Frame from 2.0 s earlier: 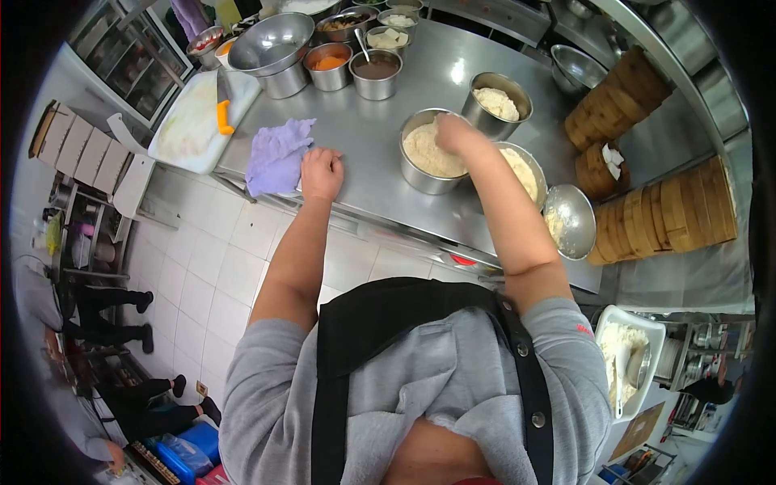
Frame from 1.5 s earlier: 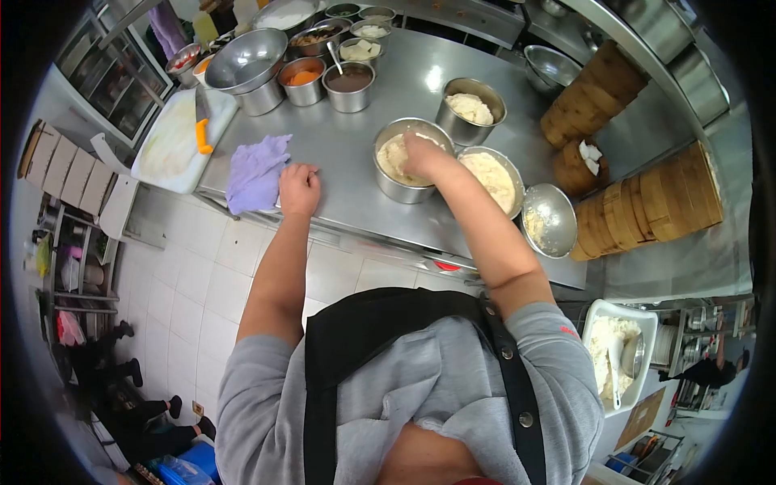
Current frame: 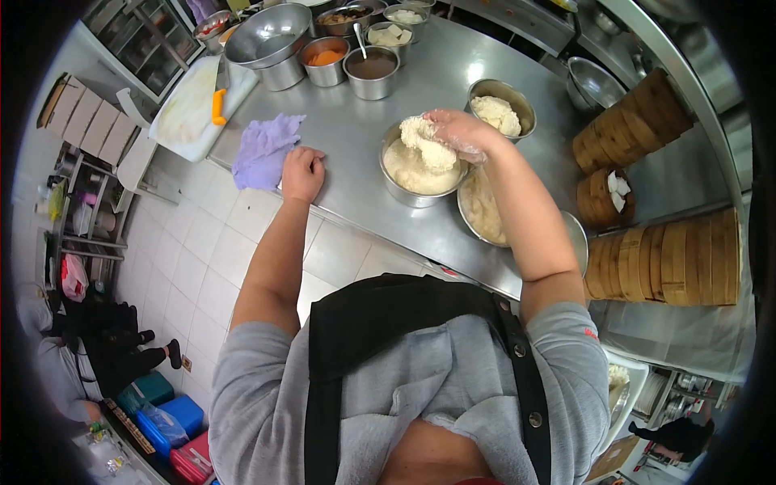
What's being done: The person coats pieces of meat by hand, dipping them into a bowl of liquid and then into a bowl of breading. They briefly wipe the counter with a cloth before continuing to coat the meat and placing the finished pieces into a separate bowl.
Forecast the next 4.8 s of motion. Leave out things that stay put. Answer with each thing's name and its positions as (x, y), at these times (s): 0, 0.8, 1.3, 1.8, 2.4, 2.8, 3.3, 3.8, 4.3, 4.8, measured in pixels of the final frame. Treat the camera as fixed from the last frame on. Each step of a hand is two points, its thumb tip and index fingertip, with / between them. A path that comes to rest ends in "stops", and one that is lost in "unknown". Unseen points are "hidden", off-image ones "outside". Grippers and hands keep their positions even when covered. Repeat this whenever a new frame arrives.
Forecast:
breaded piece of meat: (429, 144) (435, 143) (494, 105) (493, 115) stops
right hand: (430, 137)/(421, 123) (434, 137)/(421, 125) (495, 88)/(482, 80) (503, 125)/(488, 115) (501, 114)/(492, 103) (419, 174)/(407, 156) (424, 164)/(415, 144) (452, 146)/(449, 131) (554, 246)/(560, 239) (551, 219)/(549, 209)

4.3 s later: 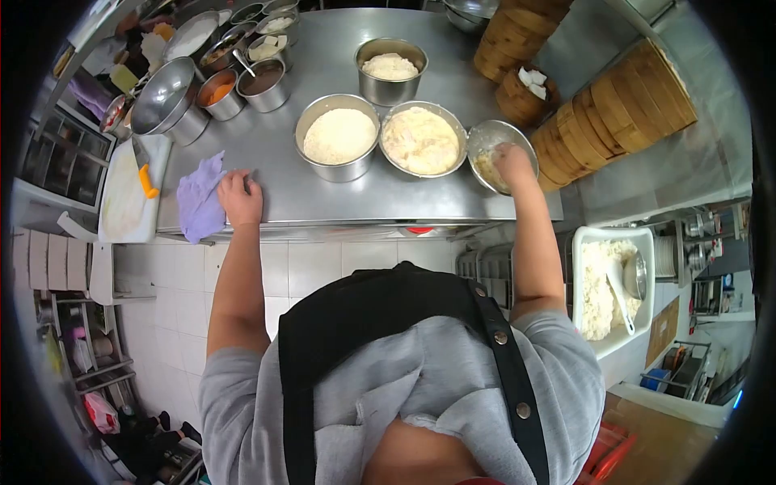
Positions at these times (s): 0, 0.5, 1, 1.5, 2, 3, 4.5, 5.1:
breaded piece of meat: hidden hidden hidden (429, 137) (433, 133) (431, 130) (415, 138) (382, 75)
right hand: (497, 156)/(499, 147) (477, 130)/(471, 123) (436, 162)/(423, 139) (444, 136)/(434, 122) (444, 116)/(438, 105) (438, 107)/(429, 98) (418, 129)/(408, 120) (400, 71)/(386, 54)

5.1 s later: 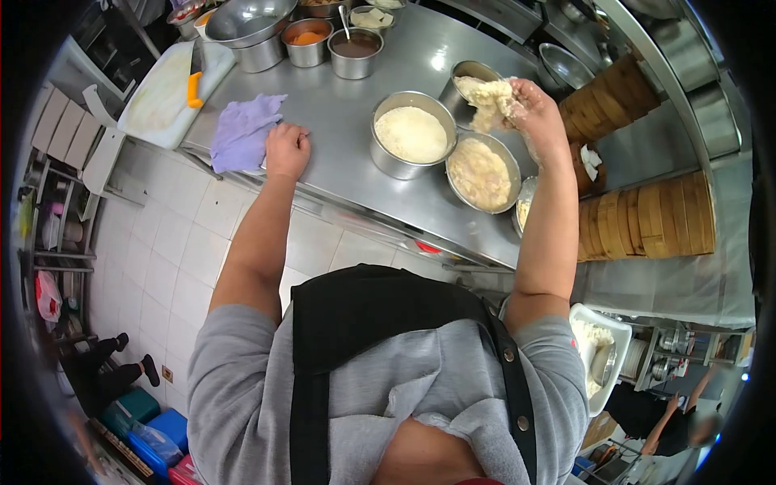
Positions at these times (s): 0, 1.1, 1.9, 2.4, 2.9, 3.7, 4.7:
breaded piece of meat: (490, 103) (395, 127) (407, 130) stops
right hand: (507, 108)/(501, 87) (408, 144)/(393, 126) (423, 114)/(419, 99) (410, 145)/(400, 121) (405, 142)/(395, 133) (415, 115)/(407, 107) (412, 132)/(401, 113)

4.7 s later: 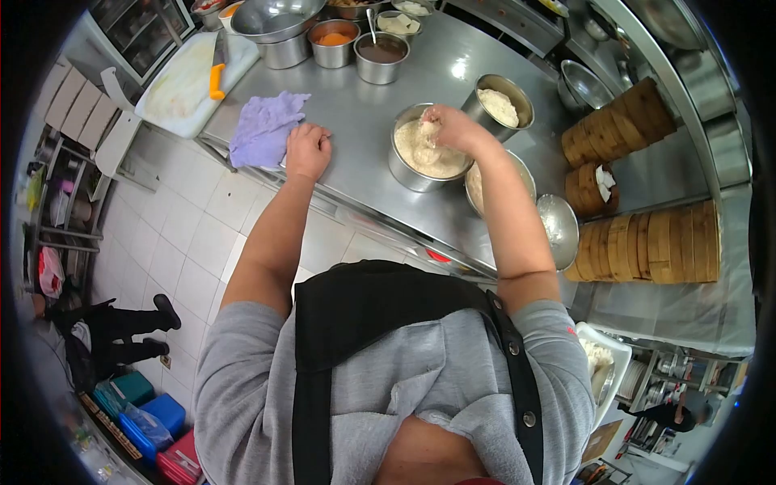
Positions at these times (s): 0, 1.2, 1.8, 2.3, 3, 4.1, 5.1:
right hand: (435, 142)/(425, 123) (427, 157)/(412, 136) (428, 151)/(417, 137) (425, 143)/(421, 144) (432, 133)/(431, 129) (426, 155)/(424, 128) (422, 135)/(419, 132)

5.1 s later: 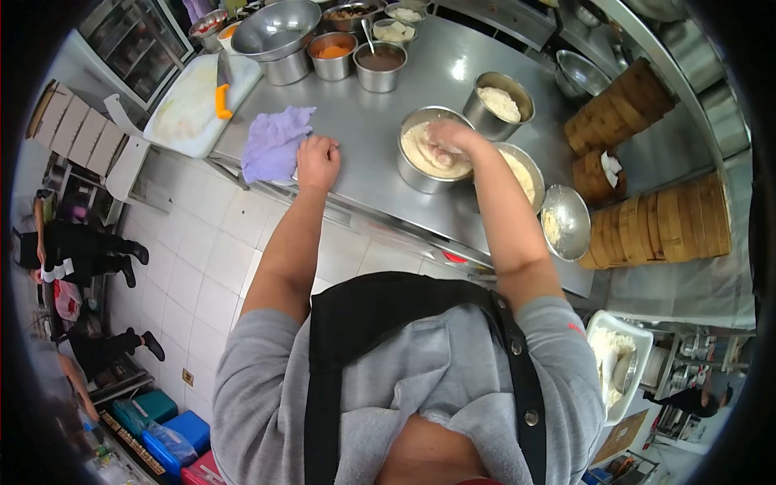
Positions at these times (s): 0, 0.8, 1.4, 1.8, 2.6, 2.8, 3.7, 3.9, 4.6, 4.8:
right hand: (427, 138)/(424, 136) (433, 150)/(434, 127) (432, 153)/(431, 147) (428, 130)/(425, 132) (429, 156)/(435, 137) (435, 148)/(432, 130) (434, 117)/(431, 120) (437, 144)/(433, 132) (442, 137)/(441, 127) (437, 118)/(434, 122)

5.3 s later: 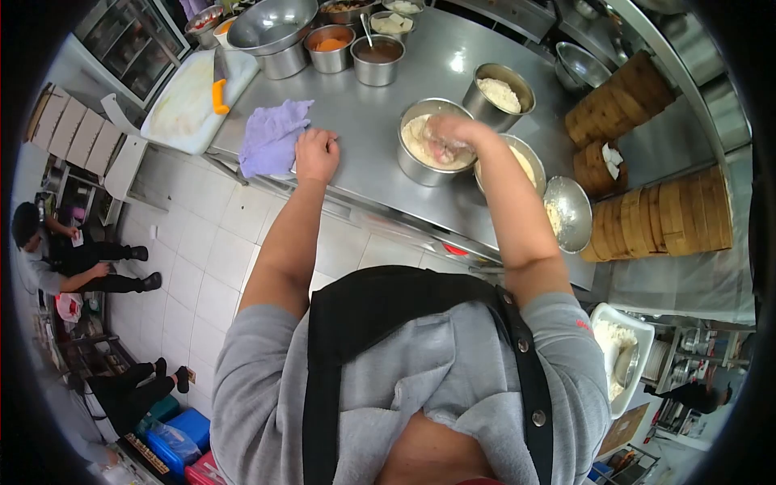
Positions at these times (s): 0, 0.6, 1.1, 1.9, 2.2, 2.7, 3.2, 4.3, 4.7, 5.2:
right hand: (432, 137)/(429, 140) (423, 122)/(422, 131) (434, 147)/(432, 128) (427, 130)/(425, 123) (433, 129)/(434, 134) (432, 133)/(433, 138) (431, 153)/(432, 131) (428, 135)/(429, 138) (434, 145)/(436, 132) (426, 155)/(433, 137)

